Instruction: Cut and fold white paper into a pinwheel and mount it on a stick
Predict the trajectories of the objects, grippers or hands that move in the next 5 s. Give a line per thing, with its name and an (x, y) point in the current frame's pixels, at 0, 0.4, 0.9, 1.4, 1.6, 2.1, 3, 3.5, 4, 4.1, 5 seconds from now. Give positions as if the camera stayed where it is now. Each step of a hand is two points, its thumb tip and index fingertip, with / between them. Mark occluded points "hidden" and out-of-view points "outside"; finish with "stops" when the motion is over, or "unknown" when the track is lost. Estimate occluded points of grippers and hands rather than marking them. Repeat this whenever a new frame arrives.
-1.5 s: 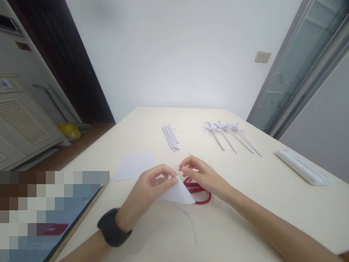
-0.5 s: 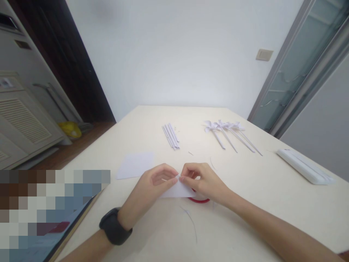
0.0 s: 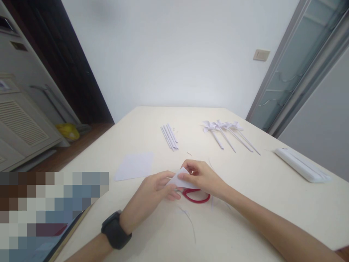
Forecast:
white paper square: (181, 181) (181, 179) (182, 180) (182, 184) (182, 185) (181, 188) (174, 187) (170, 203) (170, 209) (170, 212) (184, 202)
left hand: (178, 182)/(182, 178) (178, 181)/(182, 178) (177, 181)/(179, 183) (178, 183)/(181, 191) (179, 183)/(180, 191) (178, 181)/(182, 188) (174, 176)/(175, 191) (173, 180)/(166, 198) (178, 186)/(174, 205) (180, 190)/(179, 209) (180, 188)/(172, 206)
right hand: (182, 175)/(184, 177) (183, 173)/(185, 176) (182, 173)/(186, 178) (182, 171)/(189, 182) (182, 171)/(192, 183) (181, 175)/(191, 185) (179, 177)/(188, 189) (176, 190)/(188, 200) (176, 195)/(189, 212) (177, 198)/(191, 215) (185, 177)/(196, 186)

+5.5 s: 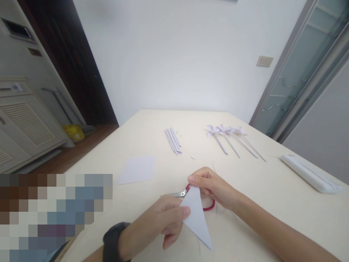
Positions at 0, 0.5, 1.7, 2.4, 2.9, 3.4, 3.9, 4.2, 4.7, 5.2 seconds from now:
white paper square: (195, 215) (180, 179) (178, 207) (170, 207) (180, 183) (185, 184) (190, 188) (192, 192) (190, 189) (191, 195)
left hand: (193, 207)/(172, 227) (181, 185)/(175, 205) (193, 228)/(208, 239) unknown
right hand: (190, 177)/(208, 190) (187, 181)/(190, 196) (186, 219)/(199, 256) (183, 213)/(190, 244) (185, 188)/(192, 214) (190, 190)/(199, 215) (189, 200)/(200, 226) (191, 204)/(197, 224) (186, 209)/(193, 231) (196, 220)/(199, 240)

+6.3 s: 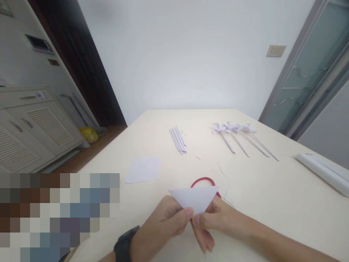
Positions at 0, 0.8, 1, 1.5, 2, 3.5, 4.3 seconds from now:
white paper square: (194, 199) (189, 205) (191, 198) (197, 197) (193, 183) (184, 182) (183, 179)
left hand: (191, 208)/(180, 234) (178, 176)/(180, 191) (189, 188)/(193, 199) (190, 194)/(194, 184) (189, 188)/(189, 171) (183, 177)/(191, 177) (182, 173)/(191, 176)
right hand: (194, 221)/(204, 249) (198, 230)/(201, 248) (197, 217)/(194, 230) (198, 197)/(192, 199) (210, 165)/(202, 172) (197, 186)/(194, 189) (198, 188)/(198, 194)

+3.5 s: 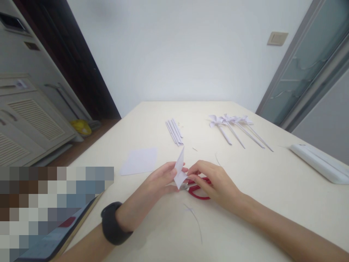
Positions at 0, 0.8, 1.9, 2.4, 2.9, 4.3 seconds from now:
white paper square: (181, 172) (179, 170) (180, 177) (156, 159) (149, 157) (149, 150)
red-handled scissors: (195, 188) (195, 188) (195, 188) (195, 188) (187, 190) (195, 185)
left hand: (180, 168)/(188, 168) (178, 164)/(188, 166) (177, 182)/(180, 160) (161, 160)/(162, 149) (154, 154)/(157, 150) (149, 148)/(149, 138)
right hand: (193, 177)/(190, 179) (194, 179)/(194, 184) (200, 163)/(203, 171) (196, 184)/(195, 181) (194, 192)/(189, 182) (195, 180)/(188, 184)

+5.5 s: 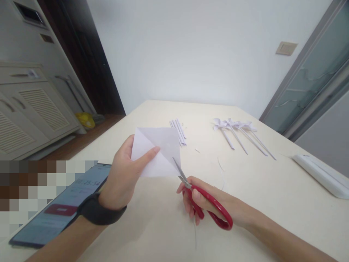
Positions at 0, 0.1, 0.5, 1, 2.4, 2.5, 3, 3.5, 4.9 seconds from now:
white paper square: (157, 151) (157, 151) (160, 148) (165, 143) stops
left hand: (158, 150)/(154, 137) (159, 150)/(155, 138) (160, 155)/(159, 136) (159, 154)/(159, 149) (177, 168)/(175, 183) (177, 168)/(175, 185) (177, 168)/(175, 187) (176, 169)/(174, 190) (178, 170)/(174, 191)
right hand: (194, 192)/(182, 196) (194, 193)/(182, 196) (193, 186)/(186, 196) (194, 184)/(187, 195) (190, 190)/(181, 196) (189, 189)/(182, 196) (187, 196)/(180, 196) (187, 197)/(182, 197) (187, 201)/(183, 200)

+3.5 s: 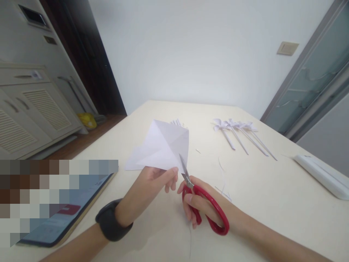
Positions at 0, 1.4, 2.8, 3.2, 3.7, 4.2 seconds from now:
white paper square: (166, 146) (166, 146) (169, 146) (168, 146) (168, 145) (174, 146)
right hand: (187, 197)/(182, 197) (187, 200)/(183, 199) (187, 197)/(182, 202) (187, 193)/(183, 202) (187, 194)/(186, 204) (187, 194)/(183, 204)

